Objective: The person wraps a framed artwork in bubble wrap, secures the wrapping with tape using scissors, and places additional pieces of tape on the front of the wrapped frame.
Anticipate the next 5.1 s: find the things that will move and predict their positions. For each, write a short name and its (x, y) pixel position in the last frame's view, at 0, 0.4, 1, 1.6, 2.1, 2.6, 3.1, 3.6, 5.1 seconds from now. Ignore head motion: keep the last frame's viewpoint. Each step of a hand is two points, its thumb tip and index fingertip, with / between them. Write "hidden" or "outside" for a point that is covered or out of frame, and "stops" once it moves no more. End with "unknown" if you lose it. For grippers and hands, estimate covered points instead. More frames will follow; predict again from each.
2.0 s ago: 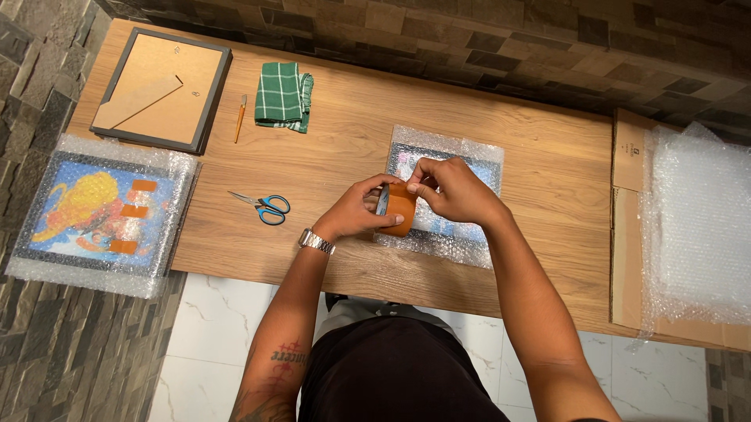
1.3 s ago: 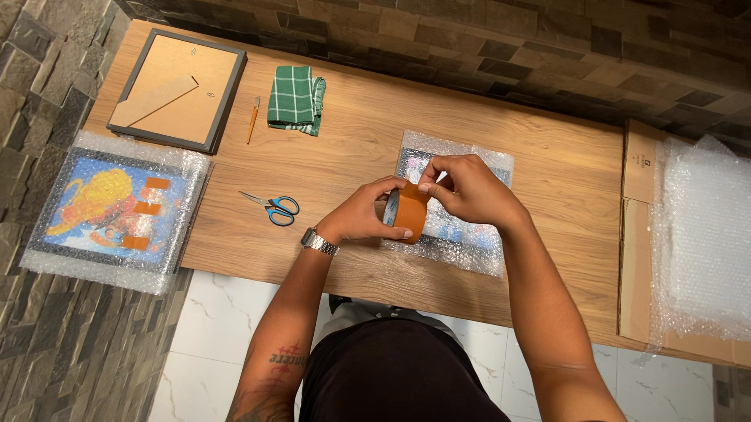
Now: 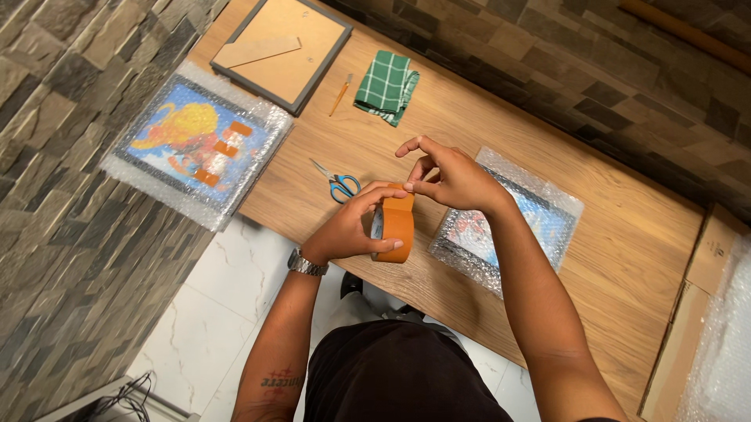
roll of orange-brown packing tape: (392, 229) (321, 228) (327, 227) (397, 219) (399, 222) (396, 221) (361, 202) (338, 198) (346, 201)
blue-handled scissors: (337, 182) (333, 178) (382, 188) (447, 204) (442, 202) (440, 201) (420, 192) (376, 202) (386, 210)
small piece of orange tape: hidden hidden hidden hidden hidden (410, 181) (367, 161) hidden (522, 227)
left hand: (402, 247)/(407, 197) (331, 242)/(327, 192) (335, 239)/(335, 184) (401, 232)/(414, 178) (405, 236)/(416, 181) (403, 235)/(415, 180) (368, 216)/(373, 161) (362, 209)/(359, 166) (514, 226)/(515, 221)
right hand: (409, 187)/(400, 155) (351, 185)/(346, 174) (388, 204)/(384, 188) (443, 225)/(435, 204) (443, 223)/(439, 201) (438, 228)/(440, 210) (424, 208)/(424, 190) (380, 217)/(384, 201) (539, 236)/(553, 217)

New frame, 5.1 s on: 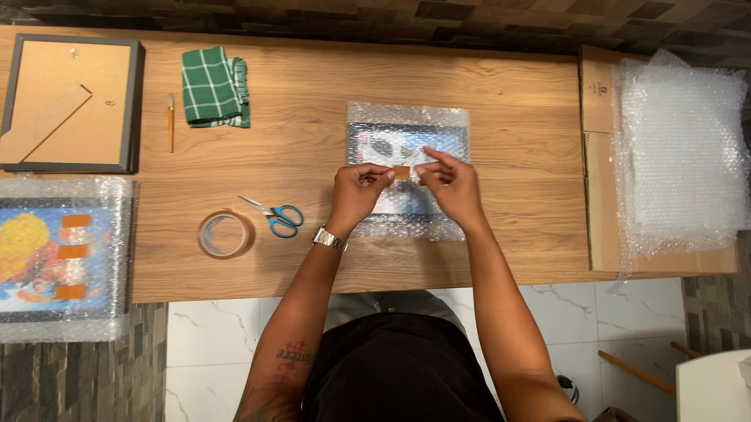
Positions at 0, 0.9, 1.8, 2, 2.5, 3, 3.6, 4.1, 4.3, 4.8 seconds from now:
roll of orange-brown packing tape: (225, 233) (225, 233) (225, 233) (225, 233) (225, 233) (222, 235) (237, 226) (249, 223) (257, 223) (273, 225)
small piece of orange tape: (401, 172) (434, 169) (427, 170) stops
left hand: (394, 176)/(393, 169) (430, 169)/(429, 167) (425, 170)/(417, 166) (417, 170)/(413, 171) (394, 168)/(389, 171) (262, 207)/(230, 196) (255, 246)/(214, 208) (251, 251)/(228, 199) (260, 250)/(237, 198) (280, 249)/(263, 201)
right hand: (418, 174)/(422, 149) (448, 198)/(450, 170) (449, 193)/(440, 176) (449, 194)/(439, 177) (451, 193)/(443, 172) (367, 199)/(360, 181) (246, 225)/(227, 196) (233, 210)/(236, 206) (240, 210)/(246, 205) (260, 213)/(268, 206)

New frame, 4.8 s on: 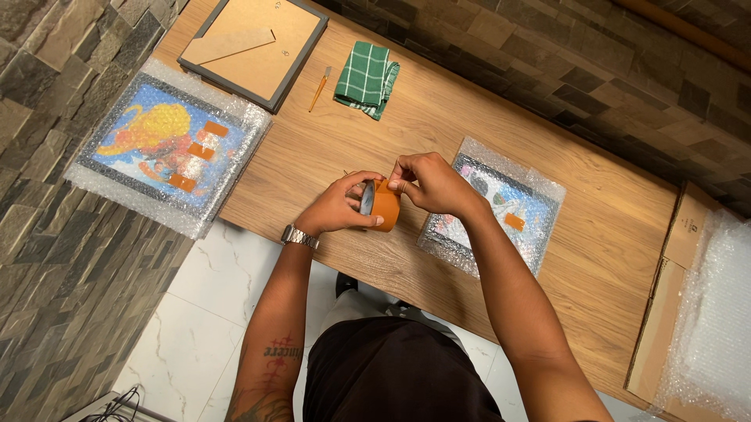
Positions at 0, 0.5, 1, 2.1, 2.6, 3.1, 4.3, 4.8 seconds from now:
roll of orange-brown packing tape: (380, 205) (399, 216) (407, 224) (363, 232) (343, 231) (373, 223) (393, 223) (364, 212)
blue-handled scissors: (369, 203) (369, 203) (369, 203) (369, 203) (373, 190) (436, 207) (435, 202) (419, 196)
small piece of orange tape: hidden hidden hidden hidden hidden hidden (409, 185) (379, 169)
left hand: (382, 227)/(384, 181) (403, 231)/(403, 163) (408, 235)/(415, 173) (368, 238)/(368, 196) (348, 232)/(346, 190) (378, 225)/(381, 178) (398, 229)/(404, 182) (375, 220)/(377, 168)
right hand: (391, 188)/(399, 186) (411, 189)/(409, 184) (421, 195)/(419, 189) (390, 188)/(388, 179) (381, 202)/(381, 185) (435, 234)/(421, 205) (438, 226)/(436, 204) (423, 216)/(424, 197)

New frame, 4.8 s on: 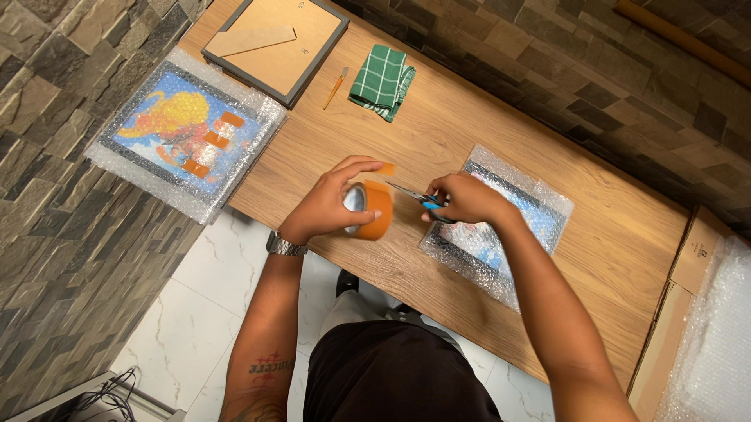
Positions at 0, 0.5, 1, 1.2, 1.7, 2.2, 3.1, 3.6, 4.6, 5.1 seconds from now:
roll of orange-brown packing tape: (367, 210) (326, 203) stops
blue-handled scissors: (424, 199) (373, 206) (376, 209) (382, 211) stops
small piece of orange tape: (385, 169) (368, 172) (354, 175) (385, 182) (471, 199) (524, 233) (505, 262) (508, 265) (501, 262) (501, 262)
left hand: (377, 218)/(384, 168) (346, 215)/(346, 179) (349, 196)/(352, 176) (376, 199)/(384, 182) (460, 214)/(469, 209) (520, 233)/(516, 204) (498, 261)/(497, 261) (501, 265)/(497, 266) (478, 249)/(467, 250) (354, 208)/(323, 178)
right hand: (426, 219)/(428, 201) (381, 219)/(389, 204) (382, 221)/(385, 207) (391, 186)/(396, 170) (470, 203)/(477, 184) (529, 238)/(543, 219) (509, 283)/(520, 262) (513, 270)/(526, 262) (509, 264)/(519, 258) (401, 224)/(403, 217)

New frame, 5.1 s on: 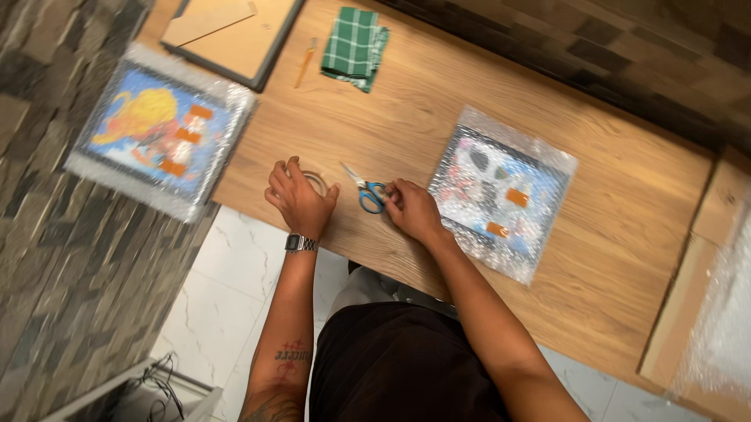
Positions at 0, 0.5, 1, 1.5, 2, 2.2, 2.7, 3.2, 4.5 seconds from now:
roll of orange-brown packing tape: (305, 190) (320, 191) (357, 191) (381, 200) (391, 200) (393, 200) (402, 218) (386, 223) (354, 206)
blue-handled scissors: (368, 191) (368, 191) (368, 191) (368, 191) (368, 191) (368, 191) (368, 191) (368, 191) (421, 190)
left hand: (335, 189)/(298, 161) (331, 212)/(308, 170) (359, 216)/(351, 165) (384, 223)/(384, 177) (392, 222)/(397, 172) (394, 225)/(400, 172) (405, 248)/(403, 160) (389, 243)/(395, 193) (355, 220)/(356, 167)
right hand: (386, 200)/(388, 193) (326, 181)/(320, 170) (353, 174)/(357, 173) (390, 185)/(397, 183) (406, 186)/(413, 185) (410, 183)/(415, 183) (419, 185)/(417, 182) (399, 189)/(388, 145) (420, 218)/(407, 188)

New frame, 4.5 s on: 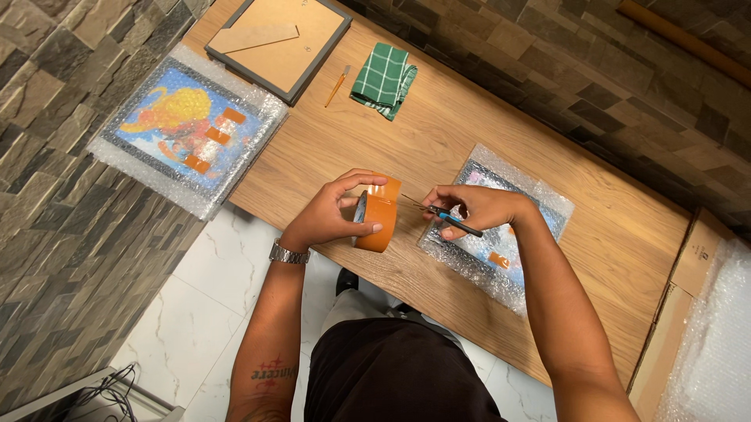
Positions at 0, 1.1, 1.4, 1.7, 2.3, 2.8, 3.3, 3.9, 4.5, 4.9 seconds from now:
roll of orange-brown packing tape: (375, 222) (391, 220) (389, 220) (371, 215) (337, 206) (332, 209) stops
blue-handled scissors: (439, 213) (436, 204) (435, 204) (427, 198) (376, 214) stops
small piece of orange tape: hidden (409, 183) (409, 182) (388, 172) (355, 180) (410, 177) (485, 197) (533, 206) (532, 217) (534, 216)
left hand: (381, 233)/(386, 184) (399, 233)/(406, 182) (398, 232)/(406, 182) (383, 228)/(387, 172) (363, 214)/(359, 181) (403, 191)/(409, 173) (487, 206)/(481, 186) (530, 206)/(529, 206) (527, 215)/(526, 218) (526, 214)/(523, 219)
right hand: (439, 239)/(425, 211) (433, 229)/(435, 209) (433, 229)/(437, 211) (429, 212)/(430, 197) (382, 231)/(386, 217) (418, 176)/(414, 173) (495, 202)/(495, 197) (539, 233)/(547, 221) (536, 233)/(538, 220) (541, 222)/(544, 221)

